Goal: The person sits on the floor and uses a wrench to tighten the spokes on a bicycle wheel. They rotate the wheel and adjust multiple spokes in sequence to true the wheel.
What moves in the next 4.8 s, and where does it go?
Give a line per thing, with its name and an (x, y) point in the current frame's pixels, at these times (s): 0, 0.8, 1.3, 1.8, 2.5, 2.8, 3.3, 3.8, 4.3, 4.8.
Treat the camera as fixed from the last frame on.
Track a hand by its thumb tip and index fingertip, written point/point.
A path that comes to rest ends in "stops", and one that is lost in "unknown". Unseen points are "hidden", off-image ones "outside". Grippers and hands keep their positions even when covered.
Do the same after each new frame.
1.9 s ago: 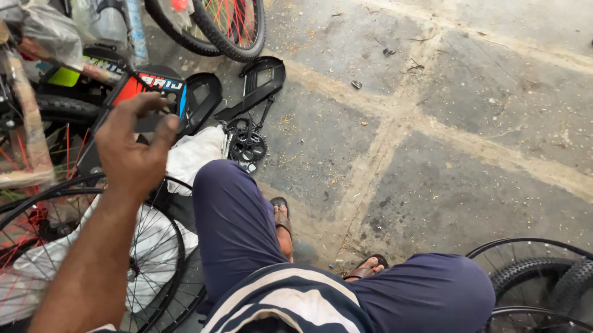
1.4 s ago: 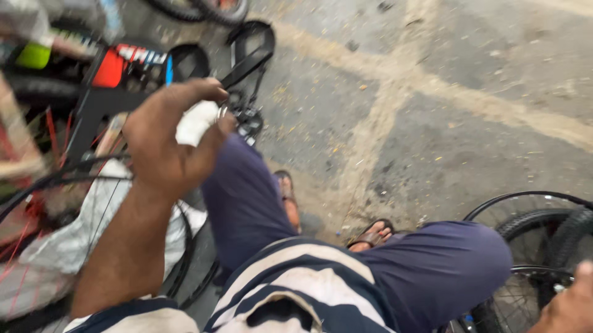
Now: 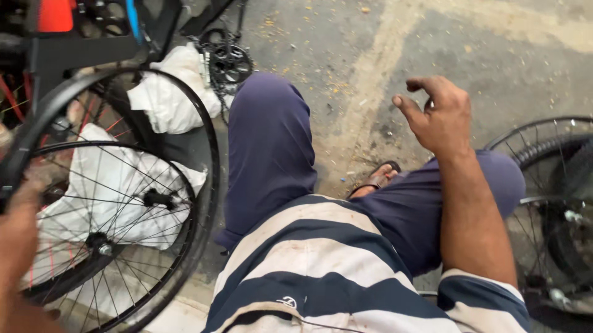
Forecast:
black spoked bicycle wheel: (130, 202) (276, 120) (391, 56) (383, 73) (402, 80) (422, 57) (412, 77) (347, 81) (336, 73) (334, 74)
right hand: (399, 98)/(411, 83) (450, 92)/(461, 91) (412, 78)/(427, 68) (410, 80)/(419, 87) (403, 89)/(410, 92) (397, 93)/(415, 81) (393, 108)/(411, 87) (358, 109)/(353, 93) (330, 75)/(336, 72) (308, 93)/(316, 87)

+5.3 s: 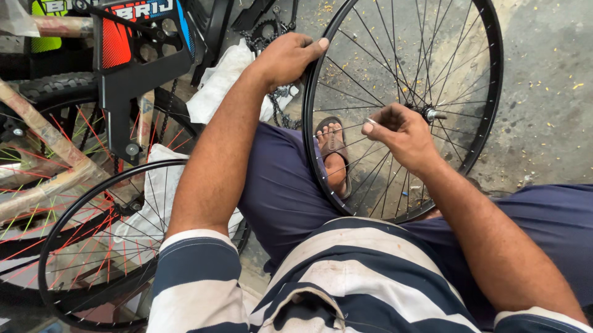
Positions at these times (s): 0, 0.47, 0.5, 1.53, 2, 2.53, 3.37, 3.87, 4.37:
black spoked bicycle wheel: (408, 104) (408, 107) (408, 106) (406, 107) (407, 109) (406, 110) (411, 92) (411, 114) (415, 112)
small round silver spoke wrench: (372, 122) (370, 128) (369, 128) (368, 132) (345, 134) (347, 141) (380, 120) (340, 144) (340, 141)
left hand: (327, 43)/(316, 66) (326, 34)/(314, 59) (325, 33)/(314, 58) (326, 33)/(314, 52) (337, 48)/(322, 60) (325, 56)/(315, 77) (383, 38)/(363, 36) (339, 63)/(337, 61) (345, 49)/(335, 51)
right hand: (367, 128)/(372, 124) (363, 135)/(371, 129) (363, 135)/(371, 129) (360, 142)/(369, 130) (344, 149)/(347, 135) (349, 156)/(350, 141) (378, 138)/(384, 122) (342, 157)/(343, 145) (341, 154)/(344, 141)

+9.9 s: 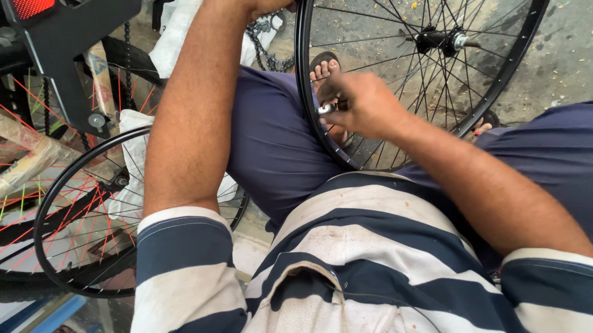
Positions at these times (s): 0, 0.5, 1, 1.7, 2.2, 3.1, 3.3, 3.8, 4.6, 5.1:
right hand: (327, 118)/(328, 95) (335, 129)/(319, 89) (329, 123)/(325, 107) (323, 107)/(320, 98) (322, 121)/(318, 108) (339, 121)/(319, 87) (338, 121)/(319, 91) (334, 117)/(324, 105) (329, 111)/(325, 95) (329, 118)/(321, 84)

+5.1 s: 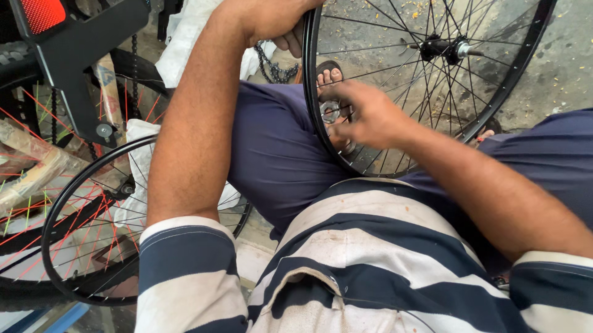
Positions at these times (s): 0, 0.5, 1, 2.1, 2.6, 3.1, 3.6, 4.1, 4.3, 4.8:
small round silver spoke wrench: (329, 112) (328, 110) (328, 110) (345, 112) (324, 108) (327, 106) (331, 107) (329, 106) stops
left hand: outside/(319, 23) outside/(312, 32) outside/(310, 29) (325, 22)/(315, 22) unknown
right hand: (334, 127)/(327, 95) (331, 126)/(335, 113) (331, 122)/(337, 106) (350, 126)/(346, 110) (329, 113)/(329, 101) (331, 118)/(330, 99) (330, 116)/(335, 87) (332, 115)/(329, 88) (335, 120)/(323, 92) (337, 116)/(327, 94)

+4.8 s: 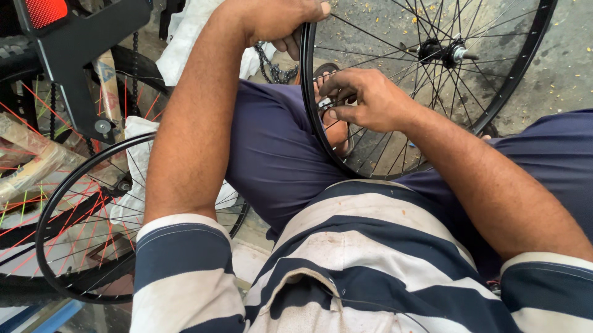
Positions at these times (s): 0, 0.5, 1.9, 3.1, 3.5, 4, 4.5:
small round silver spoke wrench: (325, 103) (323, 105) (323, 105) (326, 93) (324, 99) (320, 101) (342, 146)
left hand: (327, 7)/(312, 33) (325, 5)/(312, 29) (321, 8)/(302, 36) (320, 8)/(306, 32) (320, 9)/(302, 34) (321, 4)/(309, 20) (326, 10)/(311, 20)
right hand: (334, 116)/(324, 94) (327, 103)/(324, 93) (325, 98)/(325, 86) (327, 87)/(324, 79) (329, 99)/(324, 87) (326, 106)/(321, 90) (348, 151)/(346, 141)

